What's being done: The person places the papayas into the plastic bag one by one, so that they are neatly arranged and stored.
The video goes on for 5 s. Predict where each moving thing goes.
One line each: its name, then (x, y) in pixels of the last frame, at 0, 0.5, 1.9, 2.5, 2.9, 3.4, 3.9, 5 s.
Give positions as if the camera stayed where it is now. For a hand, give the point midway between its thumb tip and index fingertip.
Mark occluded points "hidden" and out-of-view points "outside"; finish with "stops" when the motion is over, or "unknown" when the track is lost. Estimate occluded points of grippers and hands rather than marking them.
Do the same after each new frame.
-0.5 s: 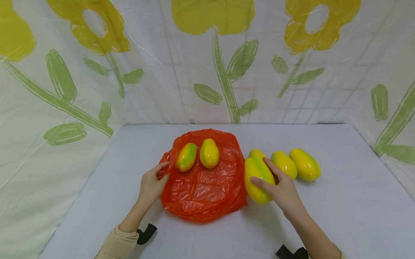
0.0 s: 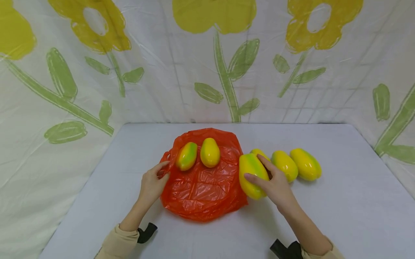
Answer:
yellow-green papaya: (254, 176) (247, 174) (229, 155) (229, 153) (232, 153) (230, 154) (228, 154) (225, 152)
right hand: (250, 164) (244, 161) (223, 145) (223, 143) (226, 144) (225, 145) stops

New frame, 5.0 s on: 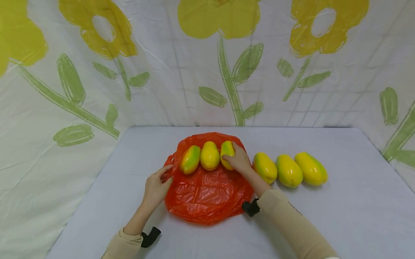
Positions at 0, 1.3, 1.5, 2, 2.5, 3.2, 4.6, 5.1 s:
right hand: (226, 148) (231, 143) (233, 145) (242, 151) (269, 152) (287, 152) (319, 152) (314, 154)

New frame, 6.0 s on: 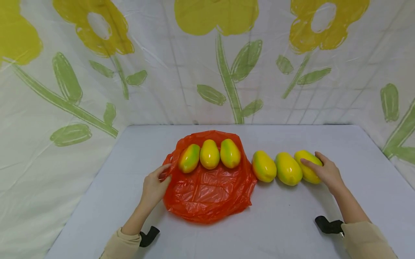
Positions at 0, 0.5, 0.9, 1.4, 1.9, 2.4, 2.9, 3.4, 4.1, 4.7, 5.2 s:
yellow-green papaya: (310, 167) (310, 166) (311, 167) (316, 168) (318, 165) (318, 161) (315, 158) (307, 157) (290, 158) (276, 161) (264, 164)
right hand: (309, 156) (309, 157) (310, 157) (316, 157) (320, 155) (321, 151) (317, 148) (306, 145) (289, 146) (274, 149) (262, 153)

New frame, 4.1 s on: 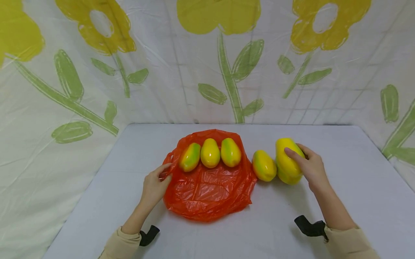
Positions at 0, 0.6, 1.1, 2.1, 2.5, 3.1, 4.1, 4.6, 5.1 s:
yellow-green papaya: (290, 158) (276, 160) (265, 163) (232, 171) (218, 180) (202, 186) (186, 187) (183, 186) (183, 181)
right hand: (290, 145) (275, 148) (263, 152) (230, 160) (214, 168) (198, 175) (185, 175) (183, 174) (183, 171)

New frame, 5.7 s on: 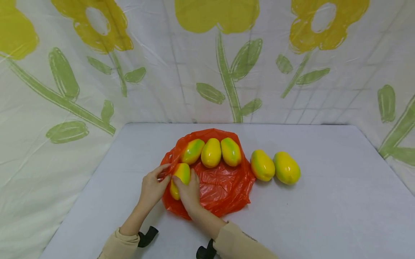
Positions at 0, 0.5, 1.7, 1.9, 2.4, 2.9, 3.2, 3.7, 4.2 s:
right hand: (180, 173) (185, 173) (213, 170) (222, 167) (234, 166) (250, 160) (259, 158) (281, 154) (287, 155)

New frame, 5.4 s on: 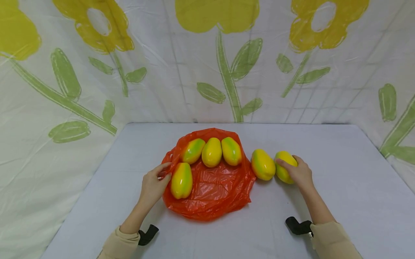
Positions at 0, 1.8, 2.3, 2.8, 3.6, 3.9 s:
yellow-green papaya: (287, 167) (291, 168) (288, 166) (285, 167) (281, 166) (278, 168)
right hand: (285, 158) (289, 157) (285, 156) (282, 156) (277, 156) (273, 157)

